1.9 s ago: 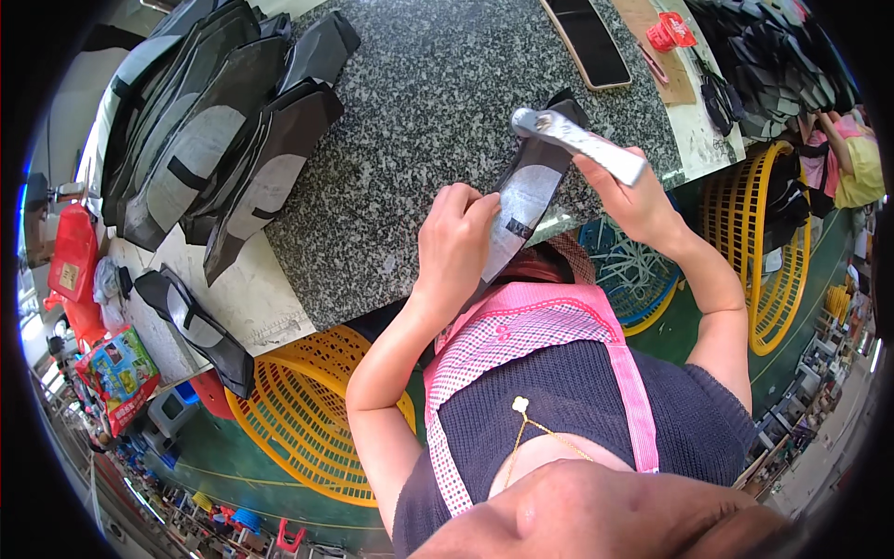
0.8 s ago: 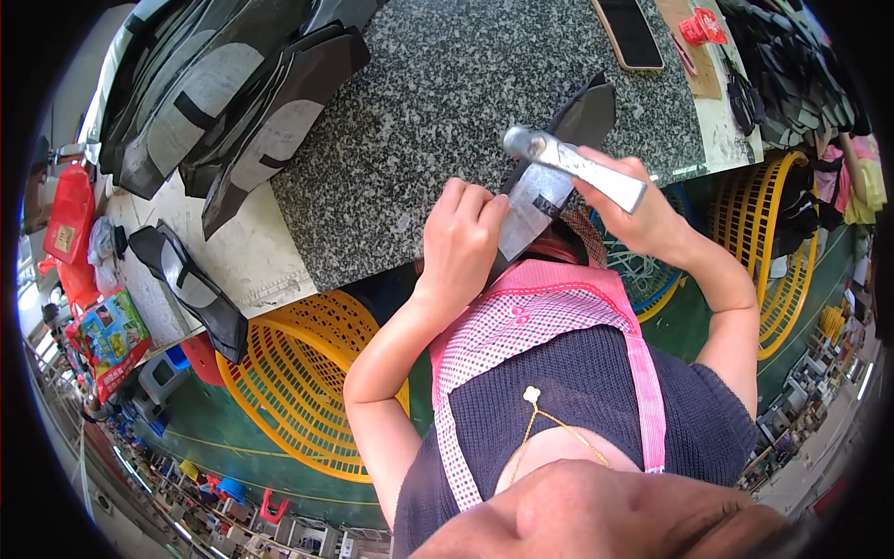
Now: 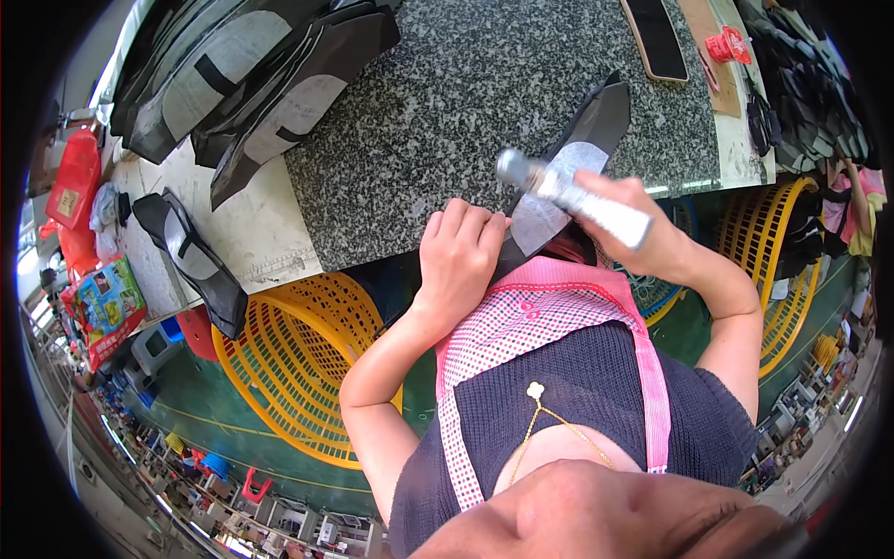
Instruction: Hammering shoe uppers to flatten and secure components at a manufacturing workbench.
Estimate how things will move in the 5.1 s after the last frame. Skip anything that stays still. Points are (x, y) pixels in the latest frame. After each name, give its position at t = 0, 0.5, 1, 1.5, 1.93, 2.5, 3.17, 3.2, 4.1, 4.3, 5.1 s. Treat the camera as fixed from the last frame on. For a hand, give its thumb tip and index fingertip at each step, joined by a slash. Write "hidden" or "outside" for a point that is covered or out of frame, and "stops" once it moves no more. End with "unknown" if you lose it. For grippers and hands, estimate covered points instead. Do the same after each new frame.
metal hammer with wooden handle: (577, 198) (582, 163) (579, 176) (547, 214) (542, 202) (532, 192) (662, 40) (658, 38) (301, 81) (296, 77) (604, 177)
black and grey shoe upper: (556, 187) (577, 150) (576, 153) (572, 158) (566, 155) (564, 151) (145, 250) (126, 258) (190, 259) stops
black and grey shoe upper: (296, 112) (296, 112) (296, 112) (296, 112) (296, 112) (296, 112) (296, 112) (296, 112) (382, 147) (586, 236) (487, 219)
left hand: (504, 230)/(500, 222) (509, 189)/(513, 177) (496, 205)/(504, 186) (485, 213)/(475, 201) (484, 221)/(481, 207) (516, 238)/(515, 211) (220, 301)/(199, 296) (211, 308)/(191, 304) (425, 184)/(404, 195) (543, 239)/(526, 230) (536, 150)/(536, 141)
right hand: (576, 217)/(578, 205) (588, 182)/(583, 165) (580, 197)/(582, 188) (565, 219)/(567, 207) (564, 212)/(563, 202) (549, 205)/(556, 194) (687, 71)/(657, 101) (672, 68)/(647, 100) (288, 98)/(334, 74) (292, 89)/(338, 69) (607, 192)/(608, 190)

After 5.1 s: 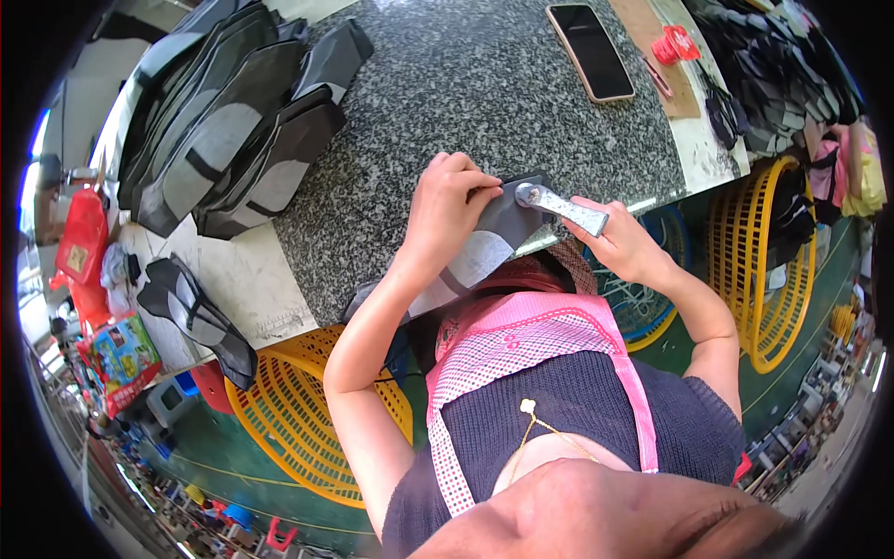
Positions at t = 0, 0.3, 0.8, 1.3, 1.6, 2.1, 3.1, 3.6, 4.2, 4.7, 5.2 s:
metal hammer with wooden handle: (564, 208) (567, 175) (548, 197) (544, 207) (556, 194) (535, 227) (559, 170) (567, 179) (553, 211) (542, 202) (528, 245)
black and grey shoe upper: (458, 266) (468, 262) (465, 265) (477, 262) (484, 264) (470, 280) (511, 228) (519, 227) (517, 233) (511, 241) (510, 245)
left hand: (497, 194)/(496, 185) (494, 205)/(498, 193) (491, 208)/(485, 198) (492, 220)/(492, 206) (488, 227)/(488, 218) (474, 250)/(471, 240) (497, 211)/(495, 197) (496, 224)/(507, 200) (489, 240)/(492, 221) (476, 255)/(474, 243) (470, 273)/(473, 259)
right hand: (568, 222)/(572, 220) (570, 194)/(576, 196) (560, 208)/(565, 207) (559, 218)/(560, 208) (556, 216)/(560, 208) (548, 234)/(552, 224) (566, 187)/(563, 182) (576, 198)/(576, 185) (566, 218)/(563, 209) (549, 223)/(538, 205) (540, 247)/(536, 235)

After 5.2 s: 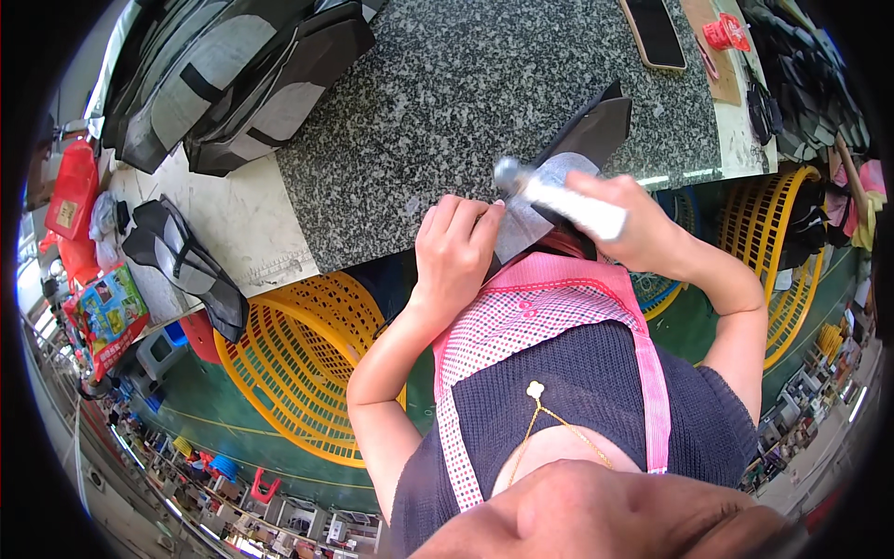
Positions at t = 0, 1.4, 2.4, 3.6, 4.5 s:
metal hammer with wooden handle: (563, 200) (572, 178) (564, 177) (525, 192) (602, 51)
black and grey shoe upper: (542, 198) (576, 151) (562, 152) (551, 152) (189, 255)
left hand: (494, 224)/(499, 209) (506, 196)/(510, 175) (488, 211)/(484, 200) (524, 243)/(527, 213) (235, 284)/(221, 275)
right hand: (576, 204)/(572, 191) (585, 194)/(584, 179) (571, 201)/(572, 194) (540, 209)/(550, 195) (619, 67)/(602, 98)

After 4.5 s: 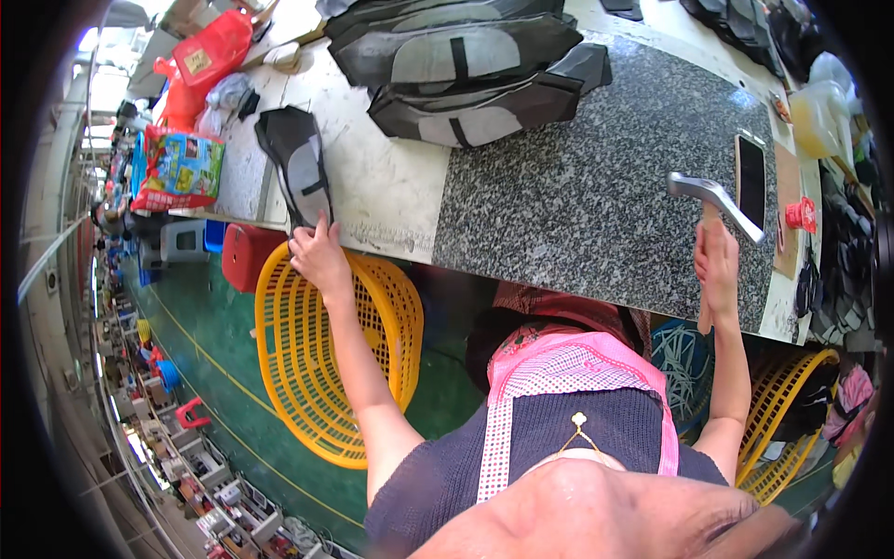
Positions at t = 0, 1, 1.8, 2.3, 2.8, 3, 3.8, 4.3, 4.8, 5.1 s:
metal hammer with wooden handle: (714, 203) (514, 104) (701, 279) (689, 297) (714, 275) (684, 282) (696, 277) (699, 274) (663, 289) (647, 304)
black and grey shoe upper: (468, 123) (463, 225) (606, 287) (601, 289) (606, 294) (599, 293) (611, 300) (609, 300) (595, 301) (603, 303)
left hand: (328, 226)/(321, 211) (459, 218)/(451, 214) (619, 273)/(632, 257) (648, 257)/(651, 251) (635, 268)/(649, 258) (639, 267)/(640, 256) (621, 279)/(634, 266) (618, 281)/(628, 273) (615, 279)/(617, 270) (598, 287)/(611, 276)
right hand: (721, 218)/(699, 238) (494, 111)/(528, 112) (694, 293)/(686, 290) (688, 307)/(685, 306) (705, 287)/(699, 295) (687, 294)/(683, 296) (690, 289)/(689, 291) (691, 288)/(689, 291) (667, 303)/(669, 300) (659, 313)/(663, 307)

